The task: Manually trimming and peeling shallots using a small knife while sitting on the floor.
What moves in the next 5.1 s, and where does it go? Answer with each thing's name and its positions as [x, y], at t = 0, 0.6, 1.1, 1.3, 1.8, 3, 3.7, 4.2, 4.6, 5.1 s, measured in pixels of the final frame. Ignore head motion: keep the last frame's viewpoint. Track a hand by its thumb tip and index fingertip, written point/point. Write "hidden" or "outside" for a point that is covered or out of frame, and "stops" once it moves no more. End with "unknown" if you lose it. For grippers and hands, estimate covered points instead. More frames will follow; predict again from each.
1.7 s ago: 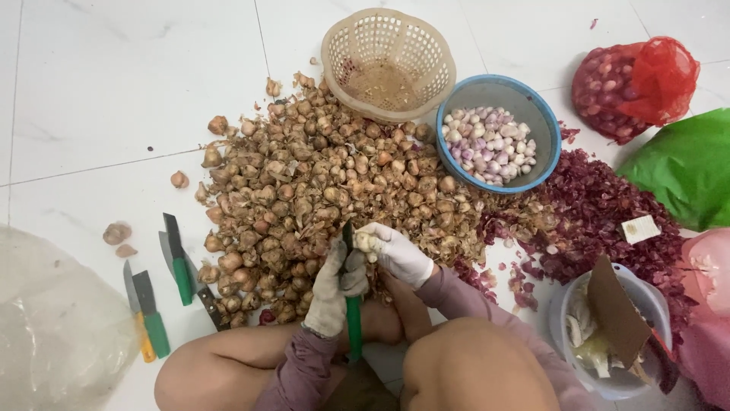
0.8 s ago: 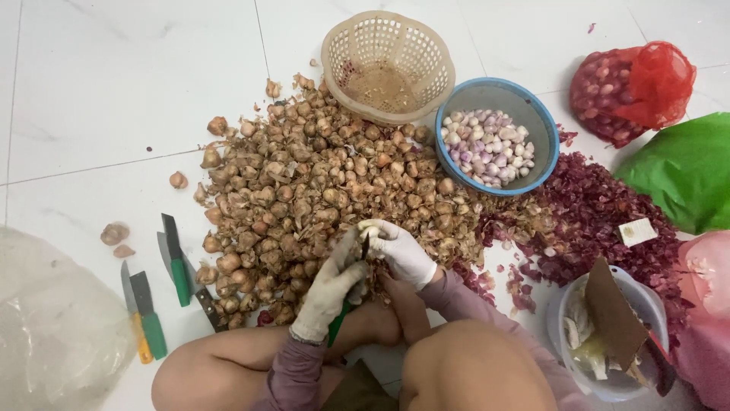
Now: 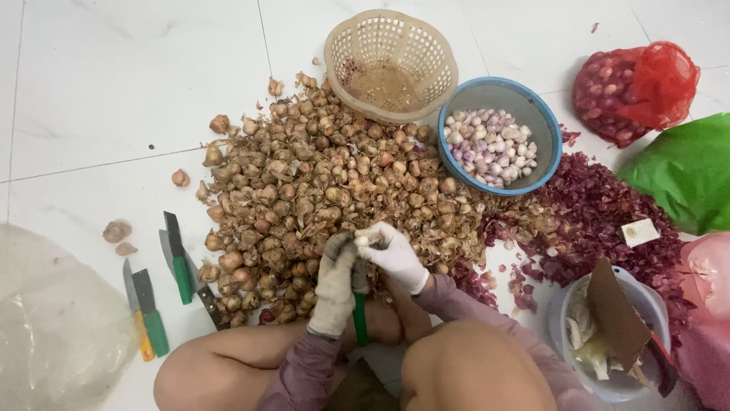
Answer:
green-handled paring knife: [357, 289] [338, 282] [348, 281] [343, 282] [343, 287] [345, 286] [349, 286] [357, 282] [357, 284] [347, 282]
small pale shallot: [362, 242] [365, 240] [367, 234] [366, 232] [370, 232] [436, 177] hidden hidden hidden hidden
brown-skinned purple shallot: hidden hidden hidden hidden hidden hidden hidden [379, 221] [368, 236] [373, 229]
left hand: [349, 249]/[349, 236] [327, 243]/[328, 233] [350, 250]/[342, 224] [341, 247]/[335, 221] [340, 250]/[336, 219] [346, 250]/[335, 223] [342, 245]/[355, 252] [366, 257]/[357, 224] [355, 250]/[355, 224] [365, 252]/[340, 216]
right hand: [353, 246]/[360, 236] [363, 241]/[353, 222] [371, 231]/[366, 221] [371, 230]/[363, 219] [372, 234]/[365, 218] [440, 188]/[430, 172] [415, 203]/[415, 197] [387, 216]/[379, 205] [371, 240]/[362, 224] [373, 228]/[368, 212]

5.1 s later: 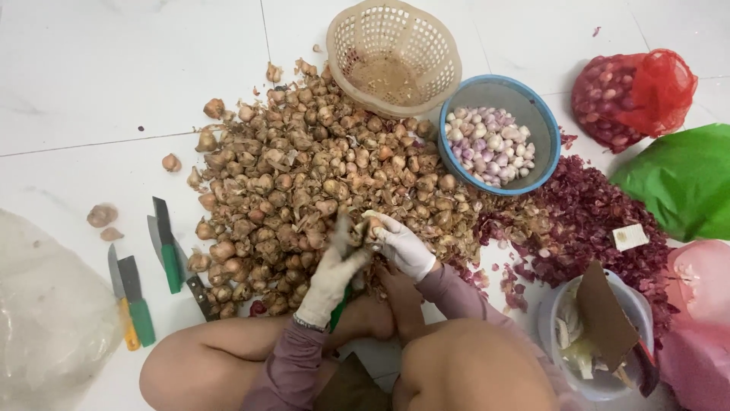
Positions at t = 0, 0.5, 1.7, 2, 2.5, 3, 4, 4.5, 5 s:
green-handled paring knife: [347, 280] [355, 275] [336, 267] [354, 282] [357, 284] [351, 284] [349, 274] [347, 273] [352, 276]
left hand: [366, 251]/[341, 213] [373, 253]/[365, 223] [333, 240]/[320, 216] [366, 266]/[356, 220] [355, 244]/[355, 239] [341, 241]/[345, 257] [368, 251]/[359, 223] [364, 253]/[358, 224] [370, 254]/[366, 229]
right hand: [374, 226]/[368, 210] [365, 232]/[371, 227] [373, 225]/[364, 211] [368, 232]/[367, 213] [360, 241]/[366, 230] [373, 227]/[360, 221] [373, 230]/[368, 225] [371, 234]/[368, 222] [370, 238]/[366, 220]

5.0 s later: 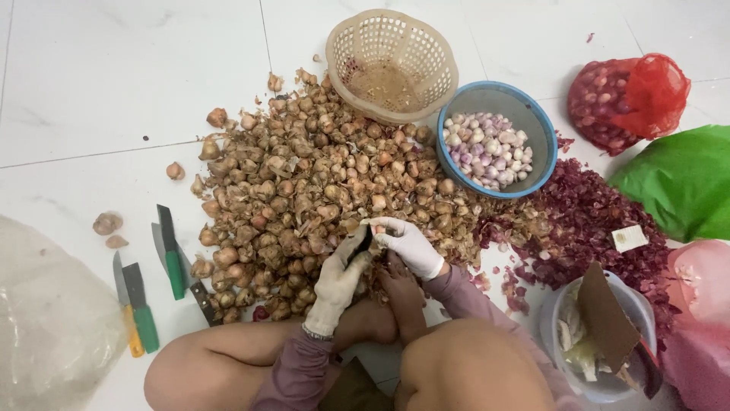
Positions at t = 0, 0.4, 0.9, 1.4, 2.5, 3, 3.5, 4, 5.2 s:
brown-skinned purple shallot: [378, 231] [370, 238] [369, 229] [364, 229] [361, 232] [367, 234] [376, 228] [371, 230] [363, 235]
left hand: [369, 256]/[365, 231] [339, 247]/[336, 226] [364, 259]/[364, 233] [358, 258]/[350, 224] [342, 245]/[339, 219] [340, 237]/[347, 267] [365, 262]/[359, 224] [352, 252]/[344, 220] [349, 250]/[344, 227]
right hand: [368, 240]/[365, 222] [372, 237]/[363, 221] [375, 229]/[367, 213] [375, 236]/[364, 213] [380, 240]/[362, 219] [381, 219]/[367, 212] [375, 231]/[371, 212] [378, 228]/[370, 218] [364, 236]/[356, 222]

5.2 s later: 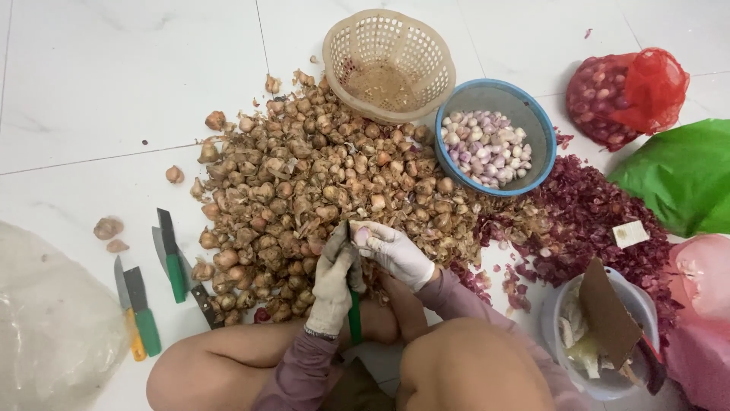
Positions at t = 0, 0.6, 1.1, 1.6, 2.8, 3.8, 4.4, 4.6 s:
green-handled paring knife: [352, 283] [355, 283] [352, 289] [343, 283] [352, 284] [353, 281] [337, 278] [353, 286]
brown-skinned purple shallot: [362, 236] [372, 231] [370, 234] [366, 236] [364, 239] [367, 227] [431, 184] [409, 202]
left hand: [348, 251]/[343, 228] [370, 257]/[359, 228] [354, 256]/[353, 227] [340, 251]/[336, 223] [347, 249]/[338, 227] [355, 252]/[351, 236] [327, 242]/[317, 226] [357, 255]/[344, 217]
right hand: [363, 237]/[355, 224] [370, 232]/[368, 221] [368, 231]/[362, 213] [368, 234]/[360, 224] [369, 238]/[356, 224] [367, 234]/[363, 219] [439, 182]/[434, 167] [418, 197]/[409, 181]

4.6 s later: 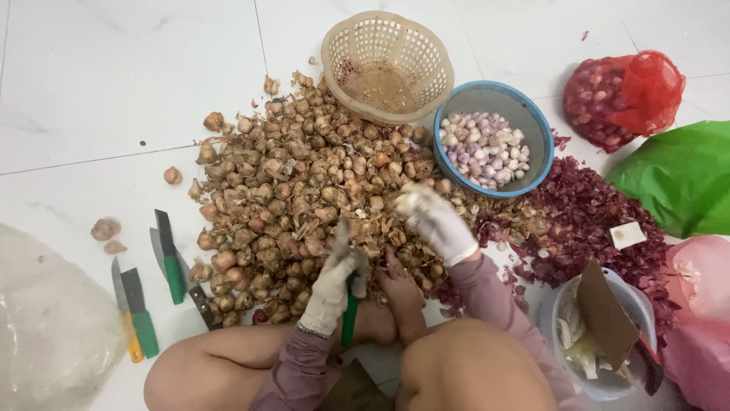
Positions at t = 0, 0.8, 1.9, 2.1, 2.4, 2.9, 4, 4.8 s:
green-handled paring knife: [351, 287] [344, 283] [351, 281] [352, 283] [337, 282] [352, 280] [358, 288] [330, 279]
left hand: [355, 256]/[342, 218] [345, 243]/[331, 226] [360, 253]/[344, 220] [351, 249]/[346, 221] [319, 238]/[329, 223] [359, 255]/[346, 216] [360, 249]/[344, 222] [320, 238]/[331, 231]
right hand: [416, 198]/[407, 181] [468, 163]/[454, 152] [362, 241]/[363, 225] [370, 234]/[361, 224] [381, 232]/[360, 219] [372, 225]/[369, 215] [364, 233]/[370, 231] [381, 221]/[372, 217]

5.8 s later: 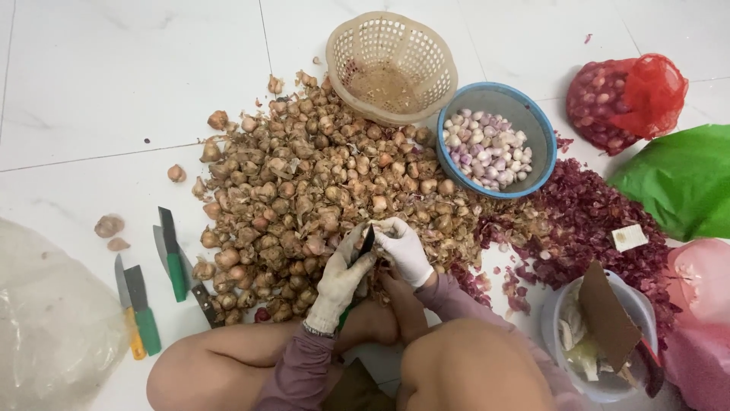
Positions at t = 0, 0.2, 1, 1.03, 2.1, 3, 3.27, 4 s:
copper-skinned pink shallot: [374, 231] [371, 234] [367, 243] [366, 243] [378, 230] [361, 238] [359, 238] hidden
left hand: [371, 260]/[364, 226] [362, 247]/[358, 230] [338, 239]/[341, 239] [335, 238]/[336, 237] [369, 263]/[361, 226] [347, 247]/[345, 242] [347, 246]/[347, 248] [345, 247]/[340, 227]
right hand: [370, 230]/[376, 231] [363, 237]/[369, 235] [360, 252]/[355, 229] [362, 253]/[356, 231] [369, 238]/[370, 217] [364, 236]/[354, 219] [366, 240]/[357, 222] [396, 196]/[391, 187]

